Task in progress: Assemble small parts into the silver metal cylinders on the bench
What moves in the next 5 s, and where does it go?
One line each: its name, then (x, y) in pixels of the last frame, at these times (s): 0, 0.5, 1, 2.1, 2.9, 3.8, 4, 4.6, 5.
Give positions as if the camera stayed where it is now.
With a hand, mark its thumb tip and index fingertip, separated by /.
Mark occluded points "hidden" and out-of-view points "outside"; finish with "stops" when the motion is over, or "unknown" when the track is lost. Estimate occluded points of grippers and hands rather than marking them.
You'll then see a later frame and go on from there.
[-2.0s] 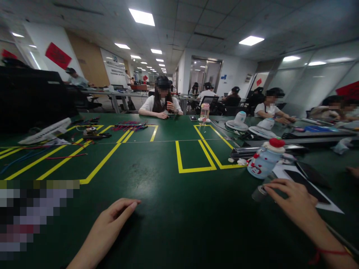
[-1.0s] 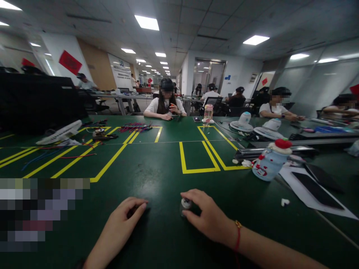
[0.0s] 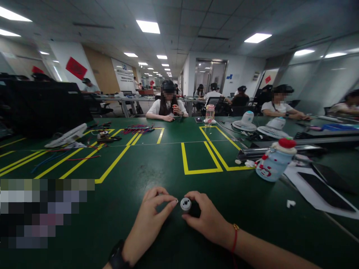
silver metal cylinder: (186, 205) (216, 198) (270, 197) (270, 197) (270, 197) (184, 205) (186, 205) (267, 196) (266, 196)
tiny dark metal gear: (177, 201) (178, 214) (178, 214) (273, 191) hidden hidden (179, 207) (177, 213) (177, 213)
left hand: (175, 203)/(178, 202) (158, 206)/(164, 201) (145, 207)/(148, 203) (145, 208)/(148, 203) (145, 208)/(148, 203) (178, 196)/(183, 197) (176, 208)/(180, 207) (148, 208)/(152, 202) (150, 209)/(154, 203)
right hand: (188, 218)/(186, 200) (220, 207)/(217, 188) (258, 200)/(266, 180) (276, 193)/(275, 189) (274, 201)/(275, 182) (185, 218)/(185, 192) (188, 218)/(184, 198) (265, 199)/(269, 186) (191, 222)/(185, 206)

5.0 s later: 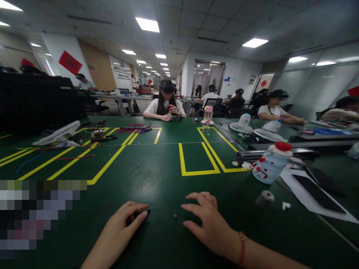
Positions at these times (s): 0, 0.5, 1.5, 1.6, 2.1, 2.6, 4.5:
silver metal cylinder: (265, 199) (265, 199) (181, 204) (182, 204) (184, 204) (257, 193) (264, 197)
tiny dark metal gear: (175, 216) (267, 186) (192, 201) (183, 202) (173, 204) (175, 214) (175, 214)
left hand: (146, 212)/(151, 205) (147, 212)/(151, 208) (150, 212)/(154, 208) (159, 207)/(164, 202) (170, 204)/(174, 206) (147, 208)/(152, 204) (148, 210)/(152, 211)
right hand: (189, 225)/(183, 209) (268, 188)/(268, 184) (187, 212)/(180, 199) (185, 215)/(182, 192) (188, 216)/(186, 193) (256, 198)/(259, 184) (269, 199)/(268, 184)

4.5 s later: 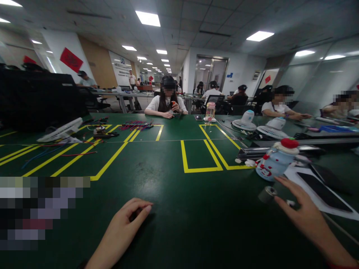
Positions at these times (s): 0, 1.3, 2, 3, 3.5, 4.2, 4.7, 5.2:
silver metal cylinder: (268, 194) (190, 204) (256, 190) (267, 195) (267, 195) (267, 195) (233, 190) (184, 204)
tiny dark metal gear: (178, 210) (178, 210) (178, 210) (244, 194) (272, 188) hidden hidden hidden
left hand: (151, 206)/(154, 207) (186, 198)/(190, 197) (153, 202)/(158, 196) (152, 200)/(156, 201) (152, 202)/(156, 202) (149, 201)/(152, 197) (145, 198)/(144, 201) (180, 203)/(184, 198)
right hand: (273, 196)/(272, 182) (191, 215)/(190, 191) (253, 196)/(255, 182) (267, 189)/(267, 186) (275, 192)/(273, 189) (268, 198)/(277, 183) (234, 196)/(236, 184) (185, 217)/(187, 191)

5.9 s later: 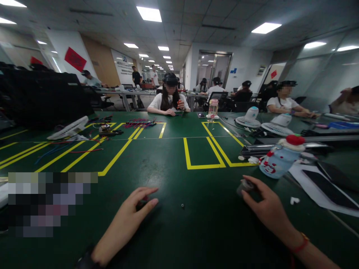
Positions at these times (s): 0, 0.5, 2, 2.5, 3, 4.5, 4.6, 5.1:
silver metal cylinder: (245, 188) (274, 192) (192, 198) (193, 198) (257, 188) (274, 193) (274, 193) (209, 195)
tiny dark metal gear: (182, 205) (182, 205) (192, 196) (183, 198) (182, 206) stops
left hand: (157, 199)/(160, 188) (152, 201)/(156, 197) (167, 199)/(170, 191) (181, 200)/(184, 199) (148, 199)/(151, 189) (147, 200)/(150, 194) (147, 201)/(150, 195) (150, 201)/(153, 196)
right hand: (244, 193)/(245, 178) (204, 209)/(200, 195) (194, 208)/(191, 184) (195, 208)/(191, 191) (257, 194)/(258, 179) (280, 188)/(278, 187) (280, 190)/(278, 183) (215, 202)/(209, 182)

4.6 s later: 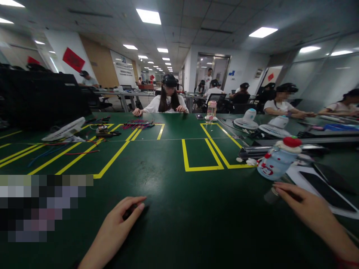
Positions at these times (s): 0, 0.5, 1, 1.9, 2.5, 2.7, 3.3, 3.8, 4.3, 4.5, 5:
silver metal cylinder: (272, 195) (207, 198) (191, 201) (272, 194) (271, 194) (271, 194) (271, 194) (266, 194) (187, 202) (189, 200) (200, 197)
tiny dark metal gear: (180, 209) (180, 209) (180, 209) (180, 209) (180, 209) (195, 201) (277, 188) (236, 193) (189, 199) (186, 202) (181, 209)
left hand: (144, 204)/(147, 198) (147, 204)/(150, 199) (187, 195)/(191, 195) (152, 203)/(156, 198) (151, 205)/(156, 200) (149, 204)/(154, 200) (150, 203)/(154, 202) (151, 202)/(156, 202) (164, 203)/(168, 198) (189, 198)/(193, 195) (179, 209)/(182, 196)
right hand: (278, 192)/(275, 185) (213, 205)/(207, 185) (191, 213)/(190, 188) (268, 198)/(272, 186) (190, 215)/(186, 206) (200, 202)/(198, 201) (279, 193)/(279, 189) (267, 200)/(266, 184) (190, 213)/(186, 186) (190, 211)/(191, 184) (204, 205)/(201, 187)

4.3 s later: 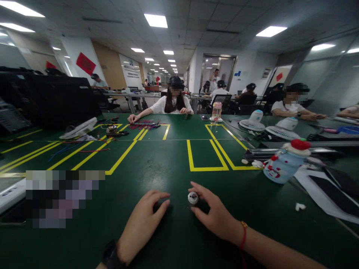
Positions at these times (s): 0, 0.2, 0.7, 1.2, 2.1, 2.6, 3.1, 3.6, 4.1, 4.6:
silver metal cylinder: (193, 199) (194, 198) (205, 196) (276, 197) (276, 197) (276, 197) (213, 199) (194, 199) (196, 200) (278, 195)
tiny dark metal gear: (194, 197) (191, 200) (186, 206) (186, 206) (284, 191) hidden hidden hidden (188, 206) (185, 207)
left hand: (170, 200)/(174, 195) (195, 195)/(198, 193) (184, 206)/(187, 194) (153, 199)/(156, 193) (154, 203)/(158, 197) (154, 204)/(158, 197) (154, 203)/(159, 197) (196, 197)/(199, 194) (187, 207)/(190, 204) (152, 198)/(156, 194)
right hand: (195, 210)/(191, 185) (195, 209)/(196, 182) (209, 204)/(205, 186) (271, 199)/(281, 182) (287, 195)/(287, 192) (285, 195)/(281, 187) (221, 204)/(213, 186) (196, 211)/(196, 184) (198, 211)/(192, 192) (274, 199)/(277, 186)

